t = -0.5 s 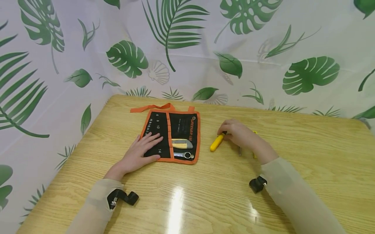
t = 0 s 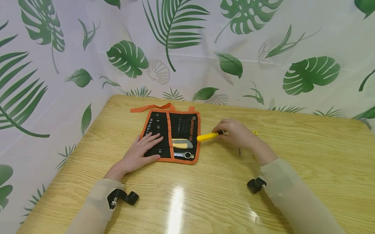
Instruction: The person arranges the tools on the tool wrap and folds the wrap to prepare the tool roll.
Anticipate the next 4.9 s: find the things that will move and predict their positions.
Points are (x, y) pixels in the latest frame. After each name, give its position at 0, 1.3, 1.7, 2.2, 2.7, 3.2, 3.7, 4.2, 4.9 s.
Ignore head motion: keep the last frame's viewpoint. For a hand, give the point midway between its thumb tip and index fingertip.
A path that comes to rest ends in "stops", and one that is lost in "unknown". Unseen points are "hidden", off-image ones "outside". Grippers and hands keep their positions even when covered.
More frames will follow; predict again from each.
yellow-handled screwdriver: (214, 135) (199, 131) (190, 132) (186, 133) (186, 134) stops
right hand: (218, 134) (205, 131) (196, 132) (193, 132) (192, 132) (192, 132) (190, 132) (187, 133) (198, 132)

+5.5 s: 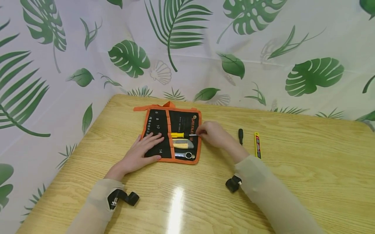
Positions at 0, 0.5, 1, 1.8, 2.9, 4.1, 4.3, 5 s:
yellow-handled screwdriver: (184, 135) (181, 135) stops
right hand: (203, 133) (199, 133) (194, 133) (189, 133) (188, 134) (234, 136) (239, 137) (238, 138)

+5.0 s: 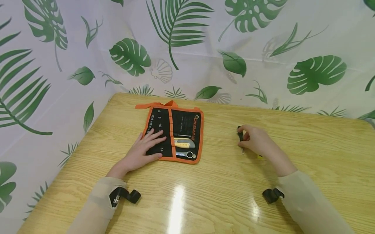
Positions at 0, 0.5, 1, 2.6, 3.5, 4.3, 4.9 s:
black-handled screwdriver: (241, 139) (240, 138) (234, 136) (221, 131) (190, 125) (185, 126) (184, 125)
right hand: (239, 136) (240, 135) (238, 135) (225, 130) (196, 124) (191, 124) (191, 125)

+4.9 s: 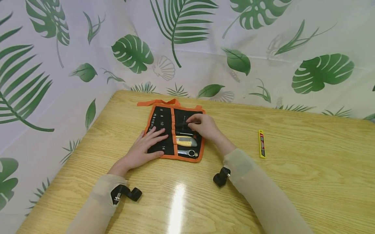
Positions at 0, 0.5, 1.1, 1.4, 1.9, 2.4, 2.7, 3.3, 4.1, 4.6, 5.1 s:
black-handled screwdriver: (186, 124) (185, 125) (183, 126) (183, 126) (184, 125) (184, 125) (183, 125) (181, 125) (179, 126) stops

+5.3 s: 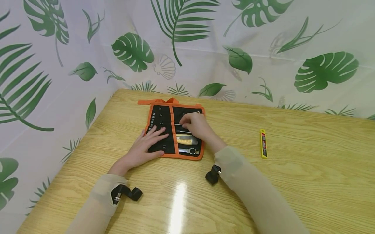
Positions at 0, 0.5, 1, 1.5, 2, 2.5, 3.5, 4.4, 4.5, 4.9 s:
right hand: (187, 124) (183, 124) (183, 124) (188, 126) (192, 127) (209, 131) (254, 133) (256, 130) stops

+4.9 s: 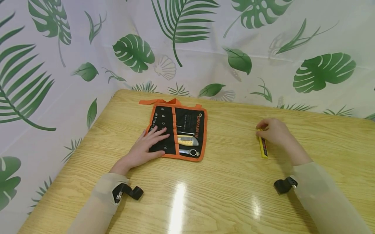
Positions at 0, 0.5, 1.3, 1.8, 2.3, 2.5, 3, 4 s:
yellow blade case: (262, 144) (261, 137) (252, 127) (249, 132) (248, 133) (247, 134) (244, 133) (231, 126)
right hand: (256, 129) (258, 121) (258, 120) (257, 128) (254, 132) (252, 133) (250, 131) (237, 125)

